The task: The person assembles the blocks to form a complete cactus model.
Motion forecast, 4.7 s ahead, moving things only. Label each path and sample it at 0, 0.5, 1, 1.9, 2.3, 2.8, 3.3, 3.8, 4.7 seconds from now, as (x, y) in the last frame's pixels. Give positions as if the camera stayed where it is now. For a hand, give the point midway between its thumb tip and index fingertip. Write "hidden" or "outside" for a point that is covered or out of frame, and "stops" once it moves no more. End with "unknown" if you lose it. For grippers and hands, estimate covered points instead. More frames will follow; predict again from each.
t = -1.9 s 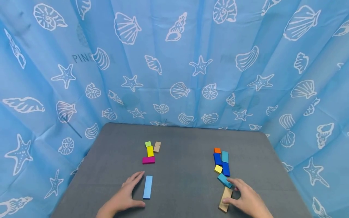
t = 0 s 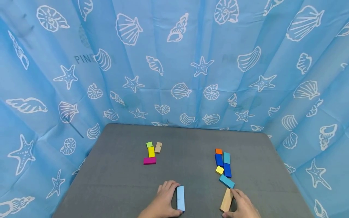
long natural wood block: (227, 200) (224, 198) (205, 181) (185, 173) stops
small yellow square block: (220, 170) (220, 170) (220, 170) (220, 170) (220, 170) (220, 170) (220, 170) (219, 169) (198, 162)
left hand: (186, 198) (189, 198) (189, 198) (187, 198) (188, 198) (190, 187) stops
right hand: (231, 204) (227, 201) (208, 183) (188, 173) (187, 173) (194, 170) (214, 168) (222, 170) (201, 163)

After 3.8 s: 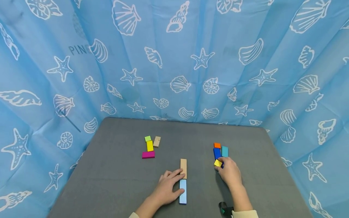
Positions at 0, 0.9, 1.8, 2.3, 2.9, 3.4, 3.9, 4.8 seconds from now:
small yellow square block: (218, 163) (197, 156) (184, 155) stops
right hand: (221, 164) (200, 158) (186, 156) (189, 153) (199, 155) (210, 162) (222, 169) (224, 173)

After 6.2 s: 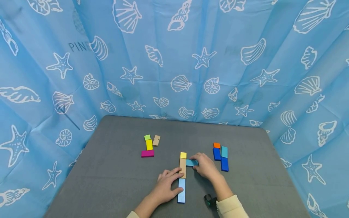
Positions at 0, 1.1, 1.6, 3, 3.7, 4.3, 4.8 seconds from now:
dark blue rectangular block: (225, 164) (225, 164) (225, 164) (206, 153) (196, 153) stops
right hand: (194, 164) (221, 161) (227, 164) (209, 153) (199, 153) (198, 154) (205, 152)

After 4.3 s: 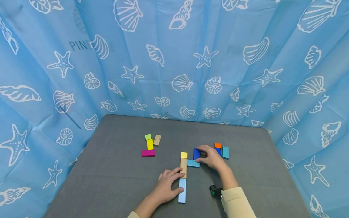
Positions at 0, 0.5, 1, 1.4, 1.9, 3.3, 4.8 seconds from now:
teal rectangular block: (226, 153) (226, 153) (226, 153) (226, 153) (226, 152) (204, 143) (197, 144)
right hand: (199, 154) (206, 152) (221, 153) (227, 152) (229, 153) (208, 142) (201, 143)

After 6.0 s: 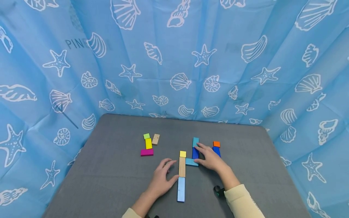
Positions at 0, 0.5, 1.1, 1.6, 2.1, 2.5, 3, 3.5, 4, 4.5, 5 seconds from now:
magenta rectangular block: (147, 152) (147, 152) (147, 152) (148, 150) (169, 147) (177, 143) (184, 145) stops
left hand: (181, 168) (155, 153) (150, 153) (152, 151) (171, 147) (179, 144) (186, 144) (184, 144) (173, 139) (164, 139) (183, 156)

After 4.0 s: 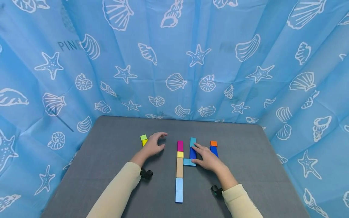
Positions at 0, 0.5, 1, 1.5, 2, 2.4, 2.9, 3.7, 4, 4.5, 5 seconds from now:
dark blue rectangular block: (214, 151) (214, 151) (214, 151) (214, 151) (214, 151) (213, 152) (212, 151) (196, 138) (189, 135) (180, 134) (180, 136)
left hand: (169, 140) (161, 140) (180, 157) (185, 167) stops

